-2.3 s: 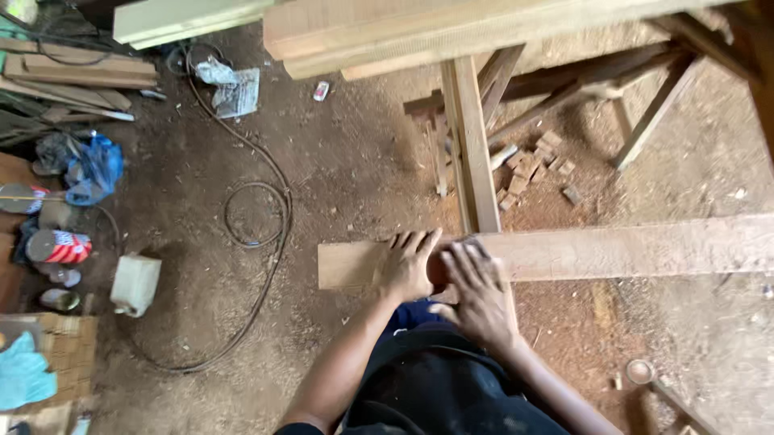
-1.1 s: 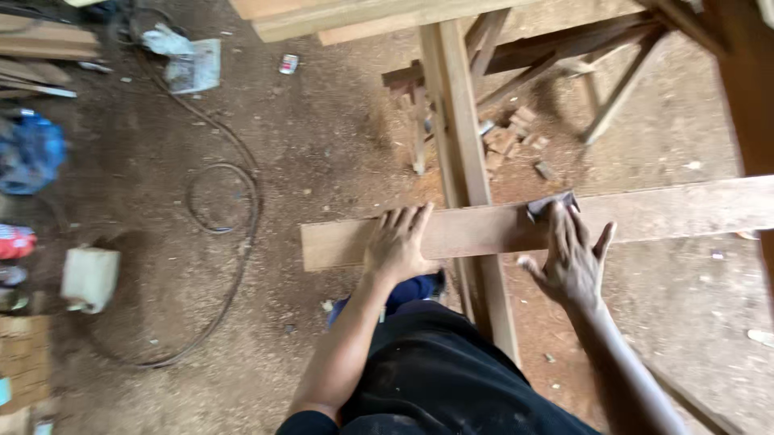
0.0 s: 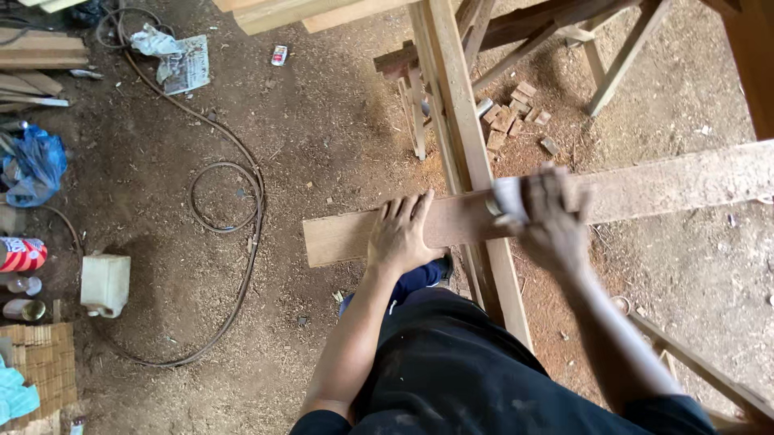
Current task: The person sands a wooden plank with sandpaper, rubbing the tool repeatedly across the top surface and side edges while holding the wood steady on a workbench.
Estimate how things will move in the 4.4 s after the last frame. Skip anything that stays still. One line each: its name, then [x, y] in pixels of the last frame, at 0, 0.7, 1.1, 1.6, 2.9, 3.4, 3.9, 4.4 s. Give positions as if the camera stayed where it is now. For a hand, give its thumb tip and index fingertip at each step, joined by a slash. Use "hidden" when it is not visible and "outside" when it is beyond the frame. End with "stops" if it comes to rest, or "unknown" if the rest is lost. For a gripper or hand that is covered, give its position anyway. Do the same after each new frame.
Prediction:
long wooden plank: [580, 199] [549, 210] [549, 210] [574, 204] [552, 187] [560, 192] [553, 179] [583, 182]
folded piece of sandpaper: [513, 201] [469, 203] [464, 182] [536, 181] [468, 205] [434, 188] [426, 218] [529, 201]
left hand: [444, 254]/[425, 188] [443, 210]/[448, 177] [442, 199]/[436, 191] [461, 215]/[448, 183] [425, 193]/[421, 172] [410, 198]/[418, 171] [423, 216]/[413, 166] [455, 264]/[450, 236]
right hand: [506, 214]/[526, 170] [478, 196]/[477, 196] [491, 200]/[463, 188] [529, 176]/[533, 166] [472, 229]/[473, 204] [437, 212]/[431, 188] [449, 243]/[448, 216] [530, 214]/[541, 189]

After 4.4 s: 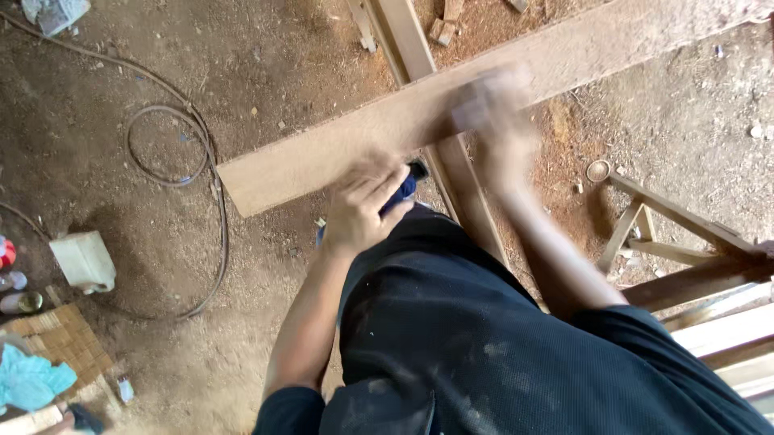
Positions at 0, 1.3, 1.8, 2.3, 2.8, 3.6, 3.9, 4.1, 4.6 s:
long wooden plank: [532, 68] [458, 104] [430, 101] [451, 117] [451, 117] [454, 79] [469, 97] [465, 94] [480, 83]
folded piece of sandpaper: [474, 106] [367, 150] [280, 143] [299, 154] [285, 141] [253, 140] [269, 146] [351, 152] [319, 152]
left hand: [403, 204]/[390, 174] [247, 176]/[247, 162] [227, 173]/[223, 150] [291, 164]/[280, 166] [290, 167]/[274, 156] [250, 150]/[257, 125] [272, 149]/[275, 136] [332, 165]/[338, 152] [317, 153]/[327, 148]
right hand: [479, 121]/[485, 89] [387, 169]/[347, 161] [281, 165]/[248, 158] [298, 128]/[283, 127] [297, 133]/[277, 126] [330, 95]/[335, 65] [348, 121]/[350, 76] [350, 118]/[351, 70] [381, 162]/[369, 77]

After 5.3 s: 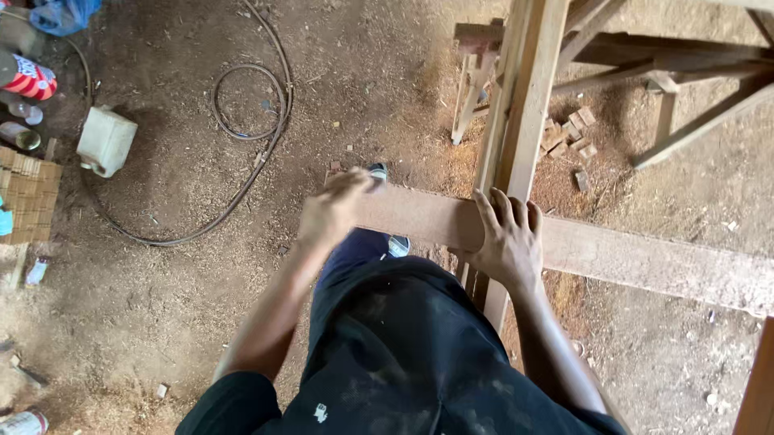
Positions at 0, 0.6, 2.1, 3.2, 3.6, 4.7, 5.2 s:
long wooden plank: [580, 249] [581, 250] [602, 252] [574, 243] [569, 239] stops
folded piece of sandpaper: [368, 182] [439, 230] [404, 217] [440, 214] [425, 216] [384, 206] [434, 218]
left hand: [374, 194]/[383, 192] [421, 226]/[432, 222] [410, 215]/[414, 208] [422, 200]/[432, 206] [413, 201]/[419, 190] [384, 201]/[382, 193] [428, 223]/[435, 209]
right hand: [450, 254]/[482, 190] [457, 261]/[489, 193] [462, 248]/[499, 180] [462, 238]/[506, 178] [462, 232]/[507, 175] stops

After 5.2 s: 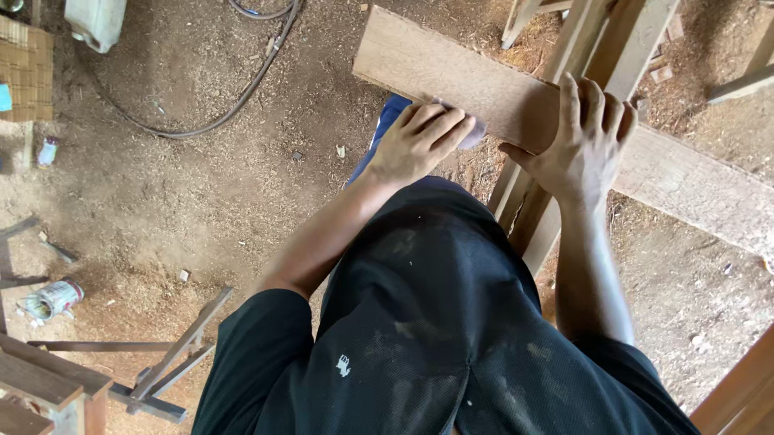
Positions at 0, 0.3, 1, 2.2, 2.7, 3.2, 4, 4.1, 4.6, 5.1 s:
long wooden plank: [629, 160] [634, 157] [636, 157] [638, 154] [635, 160] [631, 154] [640, 160] [645, 158] [644, 157] [636, 163]
folded piece of sandpaper: [467, 132] [482, 144] [476, 136] [420, 106] [383, 90] [344, 87] [395, 73] [440, 89] [486, 149] [373, 80]
left hand: [459, 139]/[470, 120] [469, 153]/[481, 137] [471, 139]/[474, 123] [423, 103]/[415, 95] [388, 86]/[384, 84] [361, 82]/[347, 75] [396, 61]/[393, 51] [435, 84]/[437, 79] [469, 128]/[481, 116] [381, 70]/[393, 72]
right hand: [503, 148]/[574, 79] [500, 148]/[574, 77] [502, 150]/[577, 78] [508, 148]/[580, 80] [512, 145]/[580, 79] [515, 143]/[578, 81] [517, 143]/[583, 79] [513, 146]/[583, 78] [519, 151]/[588, 81] [525, 148]/[585, 90]

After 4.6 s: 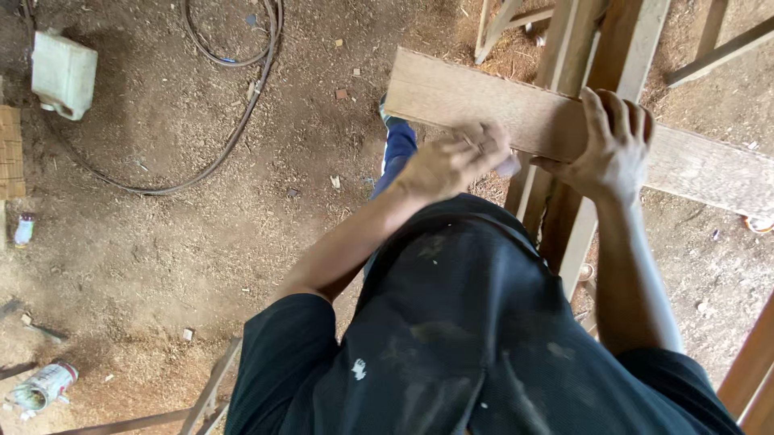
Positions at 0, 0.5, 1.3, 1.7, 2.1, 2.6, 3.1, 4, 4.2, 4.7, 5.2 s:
long wooden plank: [653, 155] [645, 161] [649, 161] [653, 167] [648, 166] [651, 166] [652, 162] [667, 160] [688, 169] [669, 175] [657, 164]
folded piece of sandpaper: [504, 163] [390, 108] [395, 83] [396, 56] [403, 71] [458, 114] [499, 156] [541, 103] [532, 105] [552, 142] hidden
left hand: [485, 144]/[496, 132] [398, 99]/[409, 99] [392, 85]/[402, 71] [392, 69]/[397, 50] [391, 84]/[397, 62] [450, 109]/[457, 103] [477, 139]/[491, 128] [480, 84]/[485, 48] [484, 91]/[489, 59] [480, 150]/[509, 84] [474, 155]/[487, 118]
right hand: [529, 160]/[590, 89] [534, 156]/[586, 97] [528, 170]/[567, 100] [524, 167]/[569, 93] [529, 163]/[572, 102] [524, 166]/[571, 96] [522, 163]/[574, 93] [473, 145]/[524, 87] [470, 149]/[520, 88] [486, 167]/[542, 123] [653, 162]/[709, 148]

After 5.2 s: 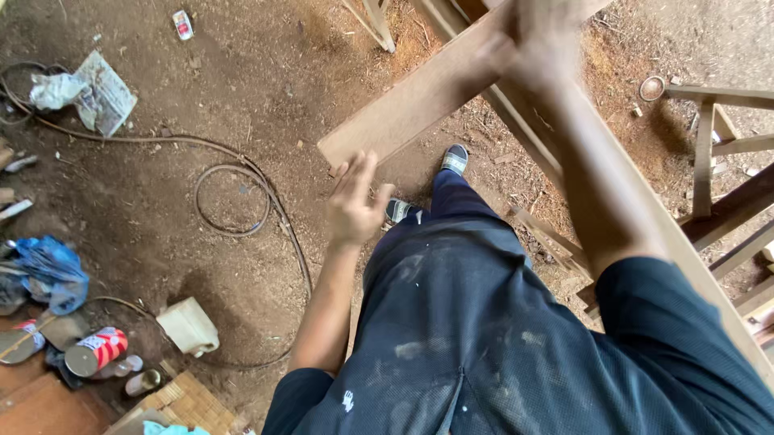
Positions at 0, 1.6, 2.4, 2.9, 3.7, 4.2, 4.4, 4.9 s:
long wooden plank: [496, 48] [480, 73] [505, 50] [489, 60] [467, 84] [426, 116] [417, 112] [432, 87]
folded piece of sandpaper: hidden hidden [447, 64] [508, 44] [410, 123] [419, 91] [501, 18] [504, 10]
left hand: [388, 181]/[367, 154] [407, 171]/[357, 107] [400, 174]/[374, 120] [390, 228]/[348, 195] [422, 178]/[379, 132] [424, 163]/[376, 106] [421, 155]/[371, 108] [427, 146]/[372, 101]
right hand: [498, 43]/outside [472, 68]/[508, 18] [420, 138]/[440, 62] [450, 106]/[483, 28] [412, 179]/[404, 110] [428, 140]/[421, 77] [464, 76]/[478, 5] [456, 76]/outside

